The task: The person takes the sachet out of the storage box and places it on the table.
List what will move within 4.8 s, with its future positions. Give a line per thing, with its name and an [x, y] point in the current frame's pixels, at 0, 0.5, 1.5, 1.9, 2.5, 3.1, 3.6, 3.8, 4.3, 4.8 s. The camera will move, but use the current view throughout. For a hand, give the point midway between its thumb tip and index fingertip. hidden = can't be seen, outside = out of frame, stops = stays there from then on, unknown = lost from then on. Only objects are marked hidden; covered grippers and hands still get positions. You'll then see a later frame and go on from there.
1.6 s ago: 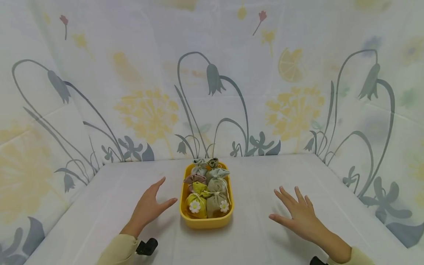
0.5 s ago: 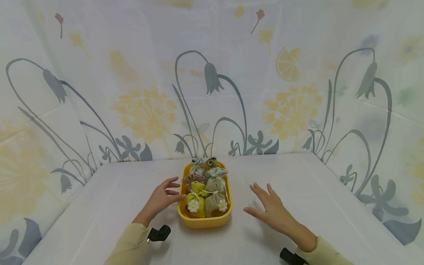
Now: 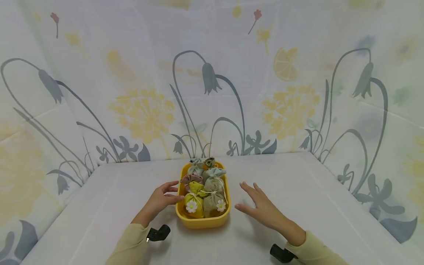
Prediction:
olive green sachet with white flower: [214, 202] [214, 202] [214, 202] [213, 204] [214, 204] [214, 200] [221, 197] [226, 196] [238, 187] [245, 175]
right hand: [239, 193] [229, 187] [218, 181] [213, 191] [216, 192] [216, 184] [225, 177] [230, 176] [243, 166] [252, 156]

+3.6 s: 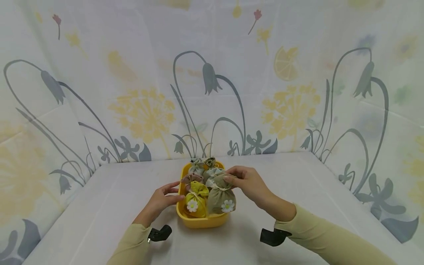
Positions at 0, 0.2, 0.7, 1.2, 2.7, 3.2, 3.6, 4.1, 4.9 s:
olive green sachet with white flower: [221, 197] [227, 196] [238, 187] [246, 175] [242, 171] [241, 171] [244, 166] stops
right hand: [225, 177] [230, 175] [243, 166] [252, 156] [249, 155] [253, 159] [257, 166] [255, 175] [244, 177]

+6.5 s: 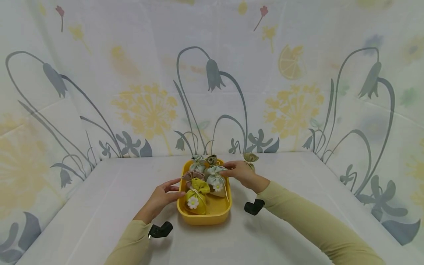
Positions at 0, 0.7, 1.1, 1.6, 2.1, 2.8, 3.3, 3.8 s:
pale blue sachet with white flower: [216, 182] [216, 183] [217, 183] [223, 186] [242, 191] [269, 185] [273, 177] [269, 171]
right hand: [222, 169] [220, 171] [222, 167] [232, 169] [248, 172] [275, 167] [279, 160] [276, 156]

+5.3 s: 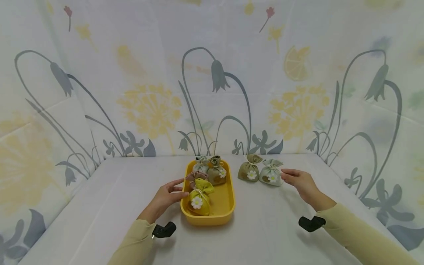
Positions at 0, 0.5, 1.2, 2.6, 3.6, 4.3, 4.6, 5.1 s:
yellow sachet with white flower: [200, 198] [200, 198] [200, 198] [200, 198] [196, 201] [203, 202] [207, 202] [221, 208]
right hand: [282, 171] [271, 182] [250, 191] [214, 182] [204, 189] [210, 183] [215, 181] [229, 186]

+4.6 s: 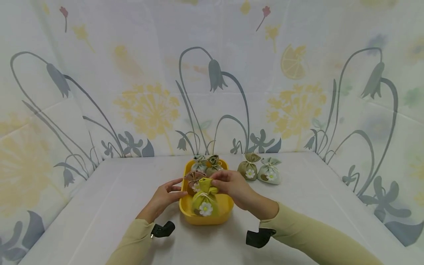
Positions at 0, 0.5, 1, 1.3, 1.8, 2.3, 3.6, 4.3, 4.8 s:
yellow sachet with white flower: [205, 201] [219, 207] [240, 201] [249, 191] [254, 182] [248, 180] [252, 173] stops
right hand: [214, 180] [227, 185] [248, 180] [258, 172] [262, 163] [255, 164] [253, 179] [230, 171] [217, 168]

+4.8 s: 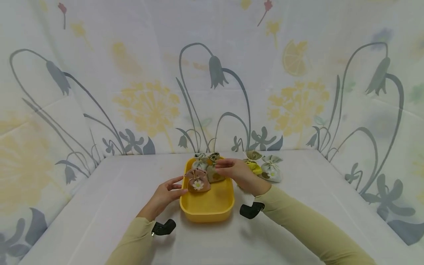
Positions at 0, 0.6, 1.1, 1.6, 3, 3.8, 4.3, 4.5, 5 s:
dusty pink sachet with white flower: [198, 182] [198, 182] [198, 181] [204, 186] [228, 198] [271, 186] [272, 181] stops
right hand: [218, 166] [204, 169] [202, 170] [208, 172] [239, 180] [282, 170] [282, 167] stops

